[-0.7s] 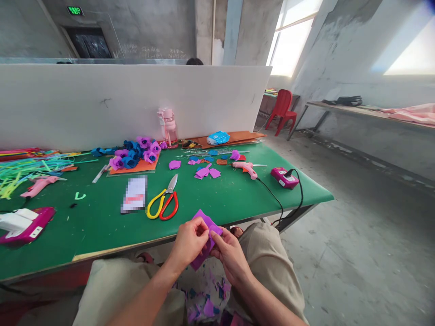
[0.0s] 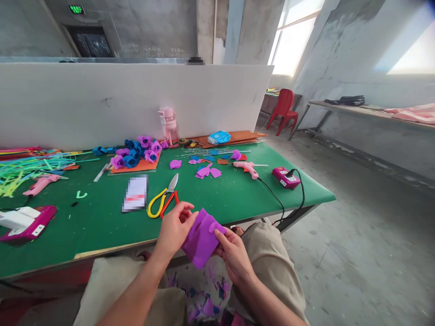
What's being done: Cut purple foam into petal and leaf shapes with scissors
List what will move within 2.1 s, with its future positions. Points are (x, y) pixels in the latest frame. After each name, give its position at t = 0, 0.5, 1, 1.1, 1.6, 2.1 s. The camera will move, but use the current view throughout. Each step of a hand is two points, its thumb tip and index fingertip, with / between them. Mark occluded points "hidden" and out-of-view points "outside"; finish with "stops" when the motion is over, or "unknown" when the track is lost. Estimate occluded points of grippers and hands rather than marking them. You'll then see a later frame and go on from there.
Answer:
purple foam sheet: (203, 238) (195, 239) (191, 232) (189, 226) (203, 212) (201, 224)
left hand: (201, 216)/(198, 213) (194, 219)/(203, 214) (202, 222)/(199, 222) (200, 221)/(197, 221) (180, 195)/(180, 196) (168, 208)/(167, 201)
right hand: (214, 229)/(210, 231) (212, 228)/(207, 231) (205, 228)/(204, 228) (202, 226)/(201, 227) (210, 218)/(211, 222) (208, 232)/(209, 237)

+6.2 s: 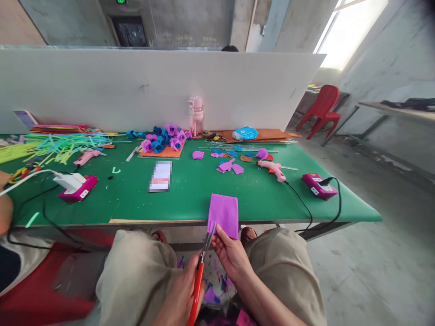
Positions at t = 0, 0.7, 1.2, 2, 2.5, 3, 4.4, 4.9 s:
purple foam sheet: (224, 216) (224, 219) (223, 219) (223, 217) (221, 218) (222, 221) (223, 225) (221, 228)
red and yellow scissors: (200, 266) (203, 266) (203, 266) (204, 266) (202, 266) (191, 264) (192, 267) (194, 268)
left hand: (199, 281)/(204, 251) (203, 283)/(204, 255) (203, 282)/(203, 256) (205, 281)/(204, 256) (205, 278)/(203, 257) (190, 282)/(199, 254) (177, 286)/(198, 257) (183, 286)/(199, 259)
right hand: (217, 226)/(215, 229) (217, 229)/(216, 230) (216, 229)/(215, 231) (216, 229)/(215, 231) (215, 230)/(213, 232) (220, 233)/(217, 239) (226, 241)/(224, 244) (225, 244)/(224, 247)

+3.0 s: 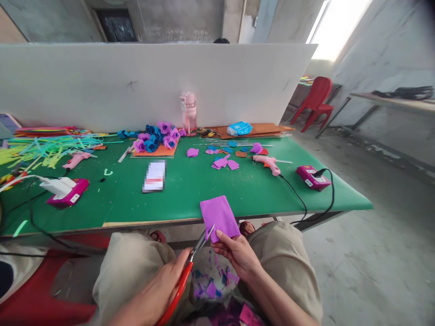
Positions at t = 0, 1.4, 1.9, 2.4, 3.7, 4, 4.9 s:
purple foam sheet: (219, 218) (219, 222) (218, 225) (217, 228) (216, 220) (215, 223) (215, 229)
red and yellow scissors: (189, 263) (190, 266) (192, 267) (191, 269) hidden (198, 262) (200, 264)
left hand: (188, 281)/(196, 252) (176, 286)/(196, 255) (181, 286)/(197, 257) (178, 291)/(193, 260) unknown
right hand: (217, 231)/(215, 236) (223, 238)/(222, 241) (222, 242)/(222, 244) (222, 244)/(222, 247) (229, 224)/(226, 224) (229, 228)/(226, 228) (228, 232)/(226, 234)

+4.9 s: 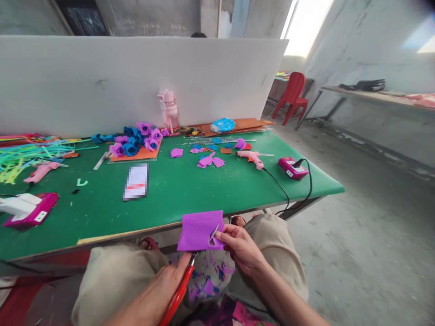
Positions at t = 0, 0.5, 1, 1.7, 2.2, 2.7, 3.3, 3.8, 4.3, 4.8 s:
purple foam sheet: (201, 231) (201, 234) (204, 235) (208, 212) (192, 190) (192, 195) (195, 197) (195, 198) (195, 199) (199, 202)
red and yellow scissors: (190, 269) (187, 269) (184, 270) (185, 245) (180, 213) (184, 215) (190, 213) (192, 214) (192, 213) (183, 192)
small purple foam piece: hidden hidden hidden hidden hidden hidden hidden hidden (220, 195) (217, 183)
right hand: (215, 233)/(213, 235) (216, 237)/(215, 238) (219, 238)/(217, 238) (221, 211)/(219, 211) (203, 187)/(202, 179) (207, 190)/(205, 188) (211, 194)/(213, 194) (214, 196)/(214, 195) (215, 192)/(216, 194) (216, 180)/(214, 180)

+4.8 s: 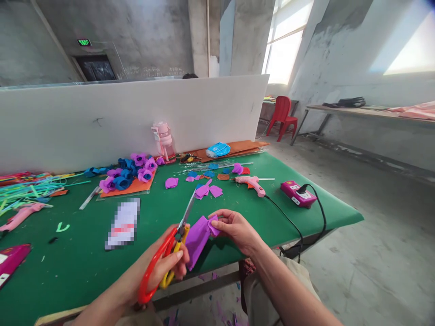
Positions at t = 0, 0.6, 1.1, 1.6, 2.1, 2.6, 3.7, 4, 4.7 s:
red and yellow scissors: (174, 240) (169, 224) (162, 223) (177, 234) (178, 235) (178, 236) (184, 234) stops
small purple foam piece: (214, 225) (184, 225) (182, 218) (194, 207) (193, 208) (194, 208) (198, 206) stops
left hand: (186, 248)/(189, 249) (184, 226)/(180, 208) (173, 226)/(171, 207) (173, 246)/(180, 219) (174, 248)/(182, 222) (177, 247)/(183, 223) (182, 242)/(188, 219) (185, 244)/(189, 220) (186, 247)/(189, 224)
right hand: (212, 222)/(211, 220) (177, 224)/(185, 225) (178, 214)/(183, 217) (194, 203)/(197, 206) (192, 205)/(195, 207) (194, 206)/(196, 208) (199, 203)/(203, 203) stops

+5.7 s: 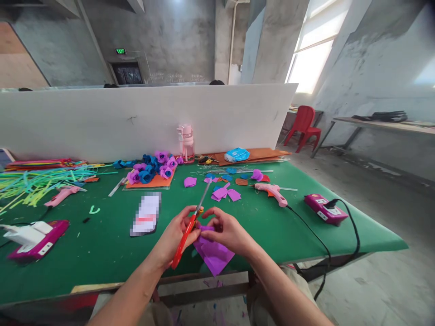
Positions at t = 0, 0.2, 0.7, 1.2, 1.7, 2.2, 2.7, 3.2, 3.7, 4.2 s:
red and yellow scissors: (191, 224) (183, 219) (184, 221) (183, 221) (181, 217) (185, 220) (183, 221) (183, 221) (185, 220) (200, 230)
small purple foam piece: (203, 229) (202, 217) (201, 215) (201, 216) (213, 206) (203, 219) (200, 215) (198, 215) (206, 215) (233, 197)
left hand: (206, 229)/(202, 210) (196, 216)/(187, 201) (199, 217)/(186, 205) (198, 218)/(184, 204) (195, 212)/(187, 200) (202, 220)/(194, 204) (197, 217)/(188, 204) (198, 218)/(188, 205) (201, 218)/(193, 205) (198, 236)/(203, 212)
right hand: (203, 233)/(203, 218) (223, 201)/(208, 210) (206, 214)/(205, 216) (220, 204)/(207, 209) (213, 208)/(215, 212) (207, 214)/(202, 220) (205, 215)/(199, 220) (204, 217)/(199, 220) (205, 217)/(204, 217) (234, 196)/(235, 200)

